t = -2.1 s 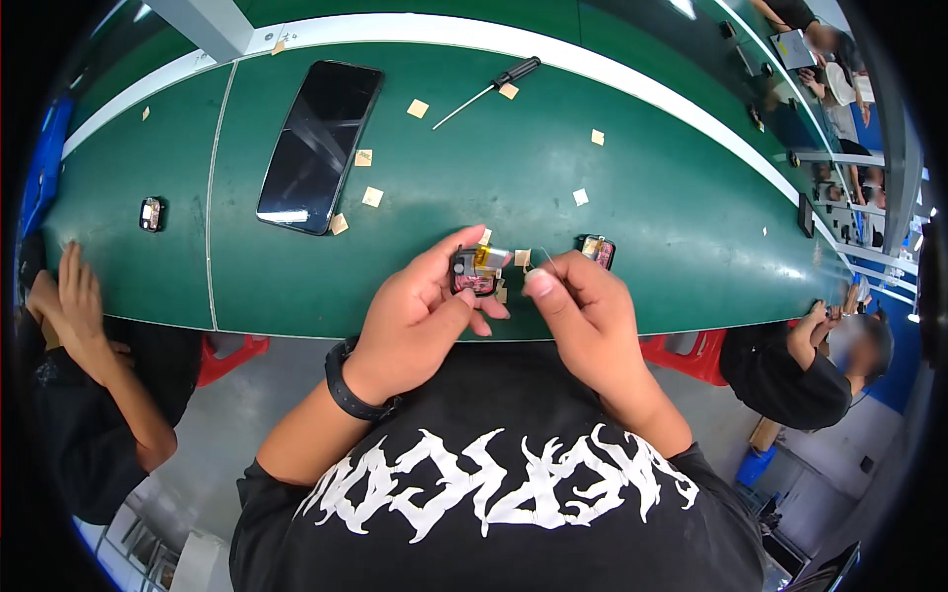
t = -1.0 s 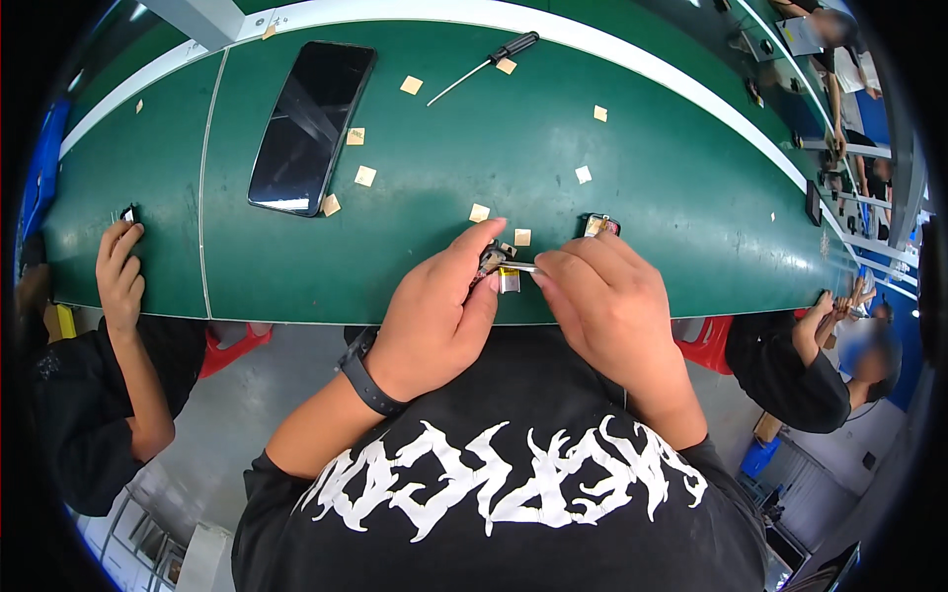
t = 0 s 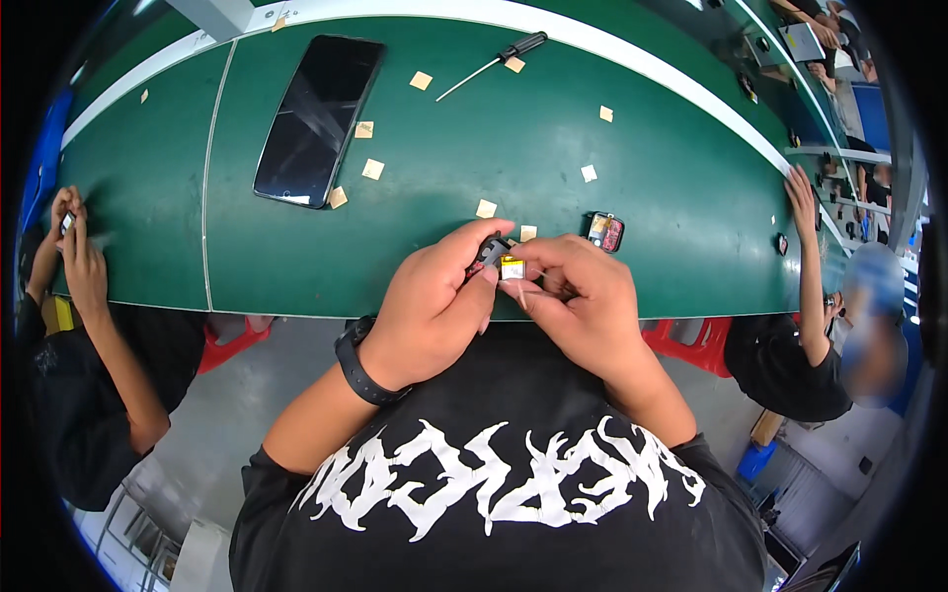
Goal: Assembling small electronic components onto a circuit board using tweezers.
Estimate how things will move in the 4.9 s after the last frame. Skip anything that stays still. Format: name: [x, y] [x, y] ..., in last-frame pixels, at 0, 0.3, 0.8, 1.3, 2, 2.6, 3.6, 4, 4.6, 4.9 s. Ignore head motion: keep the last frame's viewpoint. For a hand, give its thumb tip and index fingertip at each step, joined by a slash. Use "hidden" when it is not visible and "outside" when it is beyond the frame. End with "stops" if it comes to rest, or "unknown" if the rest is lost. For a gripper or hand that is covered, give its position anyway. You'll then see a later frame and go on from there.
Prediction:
black smartwatch case with red circuit board and battery: [490, 256] [491, 255] [494, 263] [490, 261] [486, 276] [494, 266] [488, 330] [461, 347] [446, 348] [446, 352]
metal tweezers: [544, 272] [546, 290] [553, 285] [560, 262] [538, 257] [561, 261] [557, 320] [584, 357] [518, 397] [511, 387]
tan square adhesive backing paper: hidden [517, 308] [535, 276] [552, 244] [530, 220] [569, 222] [578, 288] [564, 352] hidden hidden
left hand: [485, 273]/[509, 231] [485, 272]/[508, 234] [479, 276]/[506, 247] [482, 283]/[504, 241] [482, 291]/[505, 256] [491, 288]/[494, 249] [468, 357]/[503, 282] [424, 344]/[474, 298] [420, 373]/[458, 285] [420, 379]/[459, 294]
right hand: [517, 293]/[516, 256] [518, 288]/[517, 259] [521, 284]/[518, 268] [501, 272]/[498, 272] [489, 274]/[490, 264] [512, 266]/[519, 260] [508, 336]/[519, 321] [524, 389]/[591, 347] [520, 383]/[546, 361] [534, 377]/[541, 370]

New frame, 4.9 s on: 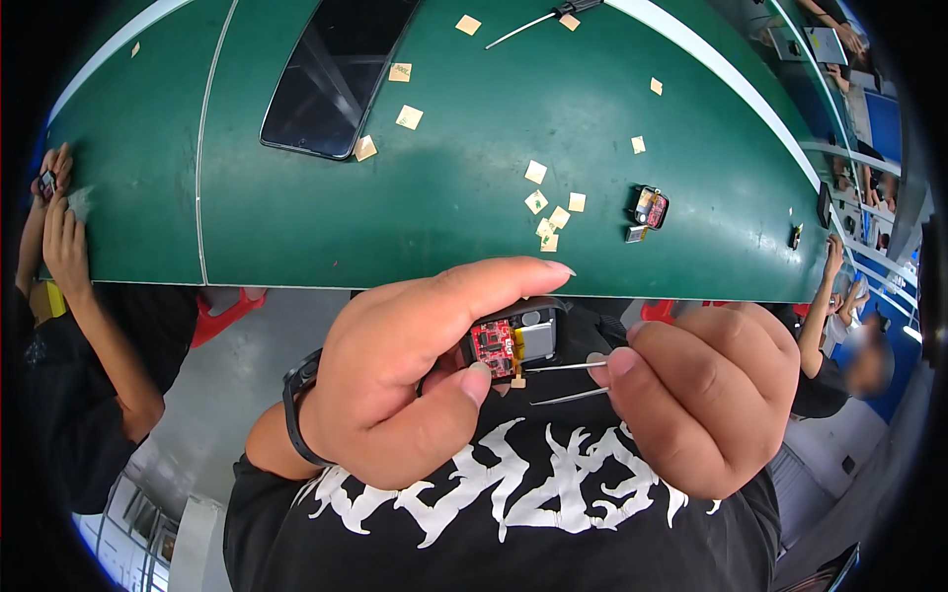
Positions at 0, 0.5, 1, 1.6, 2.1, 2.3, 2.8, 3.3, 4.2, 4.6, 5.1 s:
black smartwatch case with red circuit board and battery: [512, 339] [524, 354] [528, 360] [529, 355] [526, 360] [526, 365] [522, 355] stops
metal tweezers: [587, 379] [576, 395] [577, 400] [582, 396] [578, 403] [575, 408] [573, 391] [567, 403] [568, 400] [570, 399] [575, 399]
left hand: [484, 373]/[524, 270] [505, 387]/[546, 281] [494, 392]/[545, 296] [487, 392]/[554, 304] [491, 372]/[558, 300] [505, 379]/[543, 320] [488, 367]/[552, 296] [489, 373]/[548, 305] [500, 368]/[544, 316] [483, 372]/[549, 313] [488, 369]/[546, 310]
right hand: [604, 366]/[629, 362] [600, 378]/[607, 376] [591, 376]/[608, 386] [604, 384]/[611, 380] [592, 384]/[608, 387] [589, 388]/[604, 391] [596, 381]/[602, 381] [593, 397]/[601, 387] [594, 387]/[604, 387] [601, 386]/[611, 389] [607, 387]/[614, 392]

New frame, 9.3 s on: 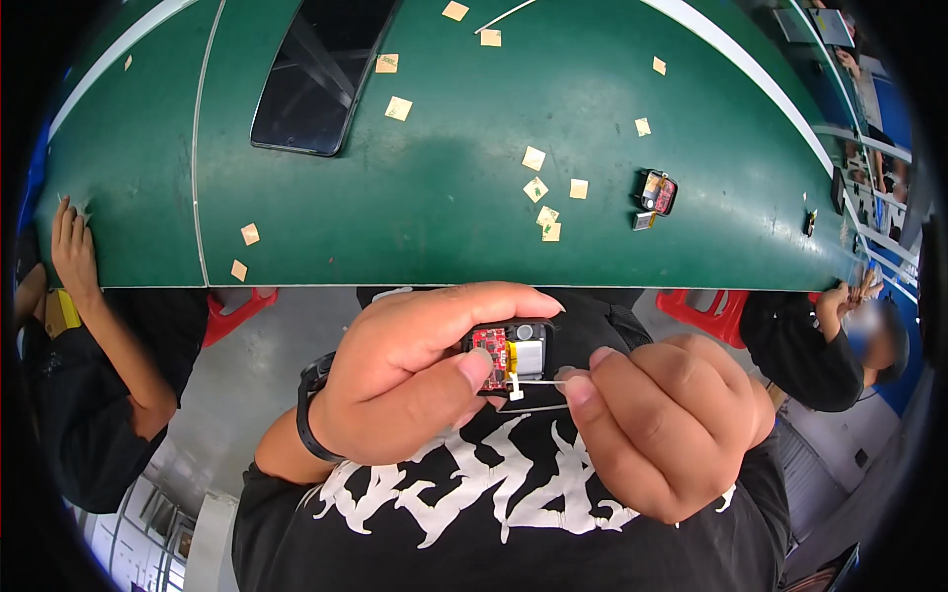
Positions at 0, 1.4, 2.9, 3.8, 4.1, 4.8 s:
left hand: [471, 360]/[539, 305] [479, 363]/[526, 316] [467, 368]/[527, 326] [475, 353]/[523, 317] stops
right hand: [591, 389]/[598, 388] [583, 395]/[591, 389] [579, 399]/[593, 407] [574, 397]/[583, 399] [567, 398]/[573, 397] [600, 400]/[611, 405]

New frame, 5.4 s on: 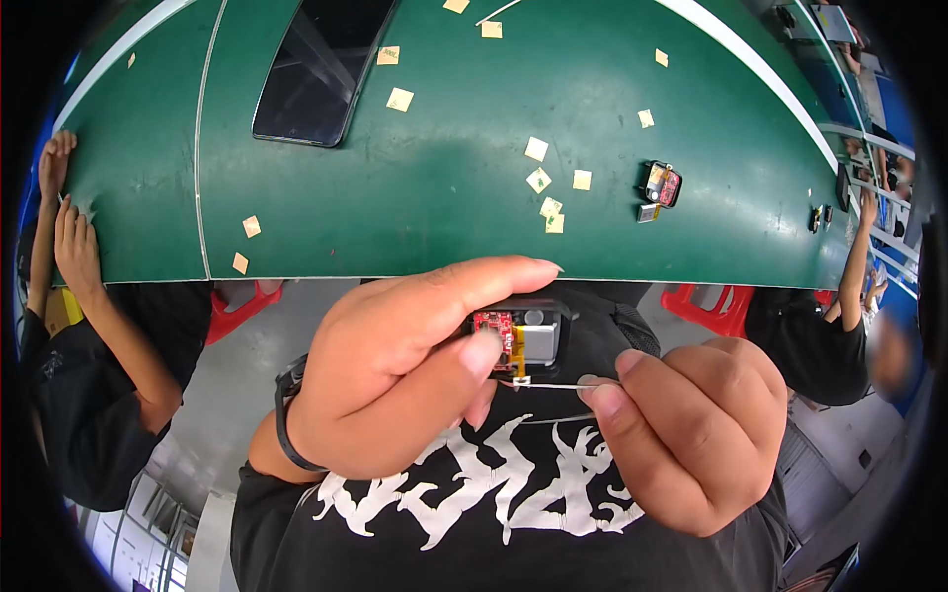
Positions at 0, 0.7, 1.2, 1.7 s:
black smartwatch case with red circuit board and battery: [518, 337] [535, 337] [544, 328] [543, 346]
metal tweezers: [578, 401] [584, 394] [600, 376] [599, 389]
left hand: [474, 344]/[516, 276] [461, 364]/[517, 257] [497, 357]/[546, 267] [498, 375]/[548, 286]
right hand: [598, 400]/[609, 386] [616, 386]/[625, 382] [634, 375]/[637, 365] [616, 372]/[634, 372]

